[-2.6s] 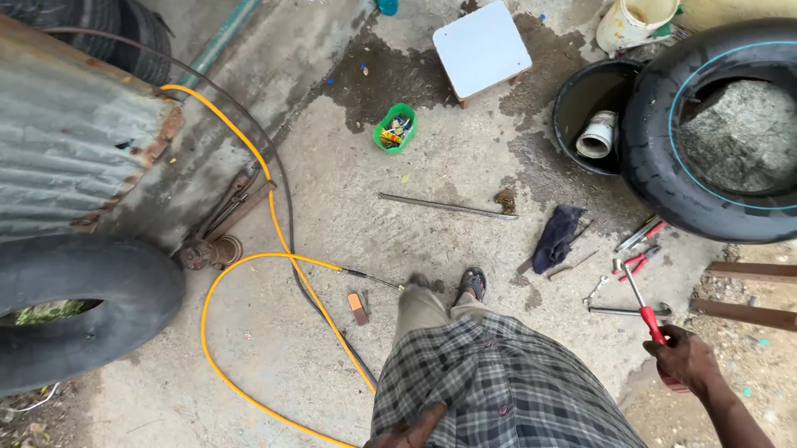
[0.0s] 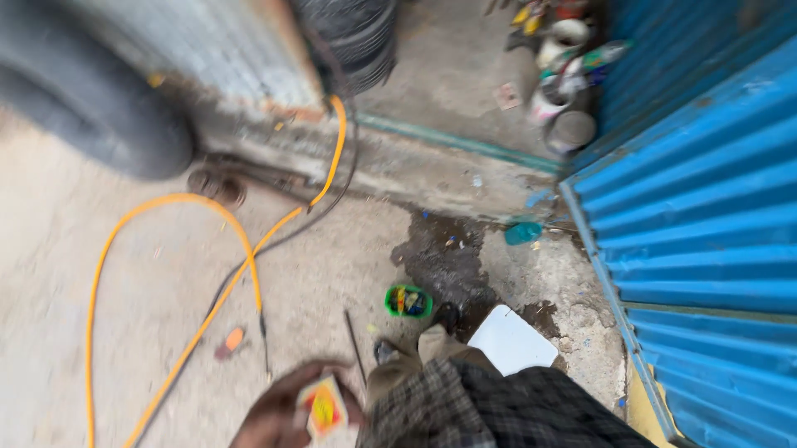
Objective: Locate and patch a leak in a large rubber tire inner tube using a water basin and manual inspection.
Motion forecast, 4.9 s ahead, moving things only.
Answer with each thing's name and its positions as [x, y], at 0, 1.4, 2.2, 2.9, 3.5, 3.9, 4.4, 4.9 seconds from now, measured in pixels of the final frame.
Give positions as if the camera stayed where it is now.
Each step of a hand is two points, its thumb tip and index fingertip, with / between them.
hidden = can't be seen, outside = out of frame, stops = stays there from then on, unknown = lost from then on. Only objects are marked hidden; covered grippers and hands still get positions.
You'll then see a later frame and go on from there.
yellow and red matchbox: [324, 408] [372, 412] [386, 426] outside outside outside outside outside
left hand: [317, 439]/[360, 414] [382, 416]/[409, 410] [391, 425]/[413, 418] outside outside outside outside outside
right hand: [757, 207]/[732, 168] [404, 437]/[407, 434] [386, 443]/[390, 430] outside/[378, 447] outside outside outside outside

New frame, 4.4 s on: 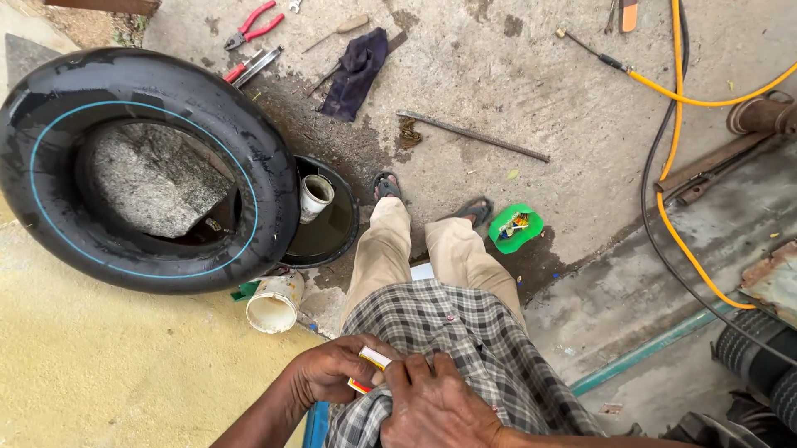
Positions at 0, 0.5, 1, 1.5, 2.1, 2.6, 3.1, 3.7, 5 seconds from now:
black inner tube with blue stripe: [147, 172] [147, 172] [147, 172] [147, 172] [147, 172] [147, 172] [147, 172] [250, 222] [260, 152]
yellow and red matchbox: [367, 371] [350, 367] [386, 357] [395, 348] [436, 260] [466, 197] [478, 190] [415, 325] hidden
small yellow-handled valve tool: hidden hidden hidden [583, 334] [545, 256] [520, 205] hidden hidden hidden
left hand: [373, 380]/[405, 368] [350, 382]/[377, 357] [392, 373]/[424, 363] [419, 353]/[404, 356] [439, 391]/[444, 380] [458, 174]/[478, 179] [478, 163]/[495, 161] [279, 185]/[265, 196] [259, 179]/[250, 176]
right hand: [398, 422]/[413, 393] [378, 403]/[392, 382] [397, 412]/[400, 378] [588, 340]/[583, 335] [599, 375]/[597, 383] [501, 210]/[503, 194] [479, 205]/[487, 171] [423, 321]/[415, 322] [400, 227]/[405, 184]

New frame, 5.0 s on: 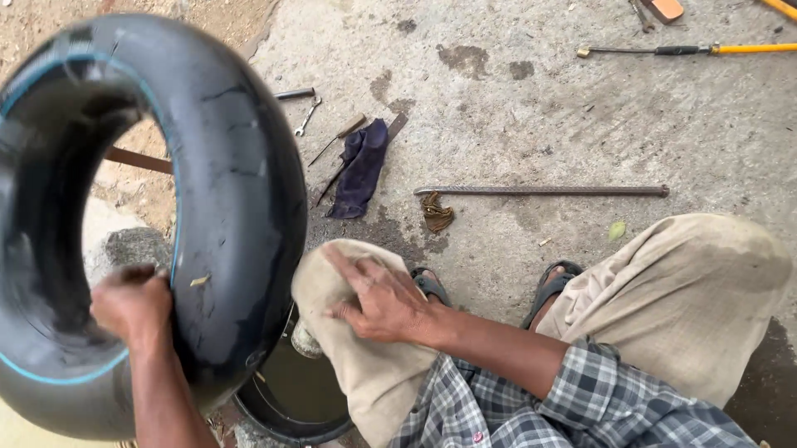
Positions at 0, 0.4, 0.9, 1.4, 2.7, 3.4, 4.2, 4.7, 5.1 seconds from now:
black inner tube with blue stripe: [137, 224] [229, 136] [509, 71] [490, 128] [490, 110] [495, 106] [496, 106] [500, 103] [500, 111]
left hand: [162, 274]/[150, 271] [218, 161]/[215, 151] [456, 158]/[462, 151] [467, 216]/[472, 204] [482, 215]/[481, 211] [481, 217]/[483, 213] [482, 215]/[482, 209] [483, 212]/[482, 209] [483, 206]/[480, 210]
right hand: [328, 307]/[330, 239] [341, 232]/[377, 193] [519, 244]/[516, 260] [540, 269]/[555, 272] [491, 197]/[494, 191] [482, 191]/[491, 181] [480, 188]/[479, 174] stops

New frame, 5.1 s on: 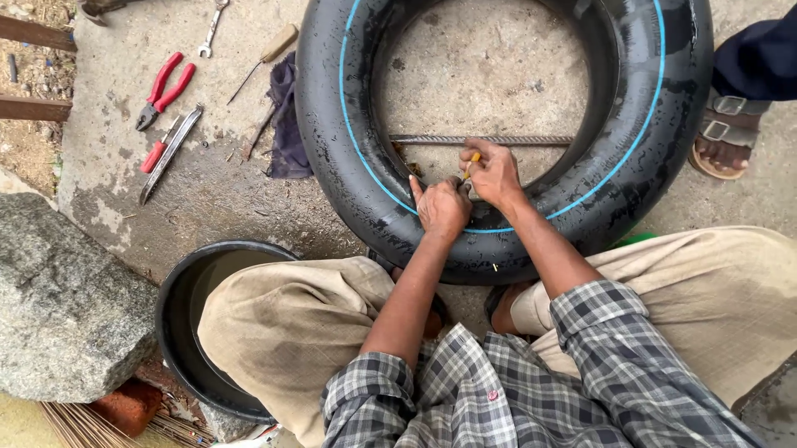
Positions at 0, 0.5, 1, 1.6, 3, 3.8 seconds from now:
black inner tube with blue stripe: [501, 90] [503, 90] [503, 88] [496, 103] stops

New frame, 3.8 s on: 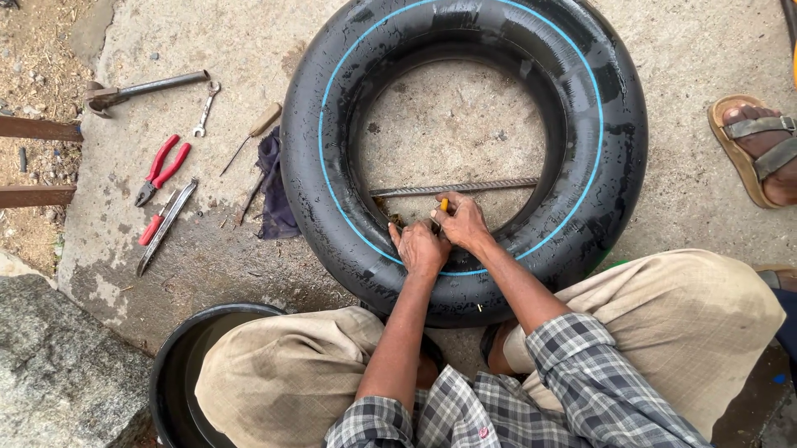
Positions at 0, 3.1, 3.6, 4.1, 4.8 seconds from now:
black inner tube with blue stripe: [463, 152] [493, 110] [493, 110] [493, 110] [470, 139]
small yellow-handled valve tool: [443, 207] outside outside hidden hidden
right hand: [434, 213]/[440, 199] outside outside [713, 384]/[715, 378] [766, 323]/[796, 312]

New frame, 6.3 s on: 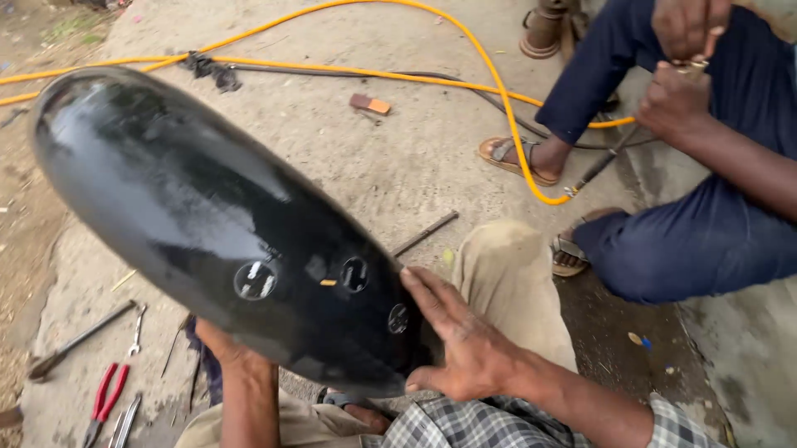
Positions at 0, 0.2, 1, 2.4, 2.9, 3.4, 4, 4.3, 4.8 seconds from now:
black inner tube with blue stripe: [237, 230] [229, 231] [230, 239] [290, 239] [300, 233] [304, 228] [316, 220] stops
left hand: [220, 277]/[240, 257] [200, 287]/[222, 262] [215, 281]/[245, 260] [233, 303]/[291, 252] [254, 293]/[309, 250] [253, 290]/[308, 241] [260, 282]/[317, 232] [266, 282]/[322, 233] [263, 282]/[326, 239]
right hand: [409, 384]/[414, 268] [403, 391]/[410, 275] [370, 394]/[381, 276] [390, 385]/[421, 245] [399, 352]/[437, 246] [402, 348]/[441, 243] [409, 342]/[443, 240] [415, 341]/[451, 241] [406, 370]/[450, 247]

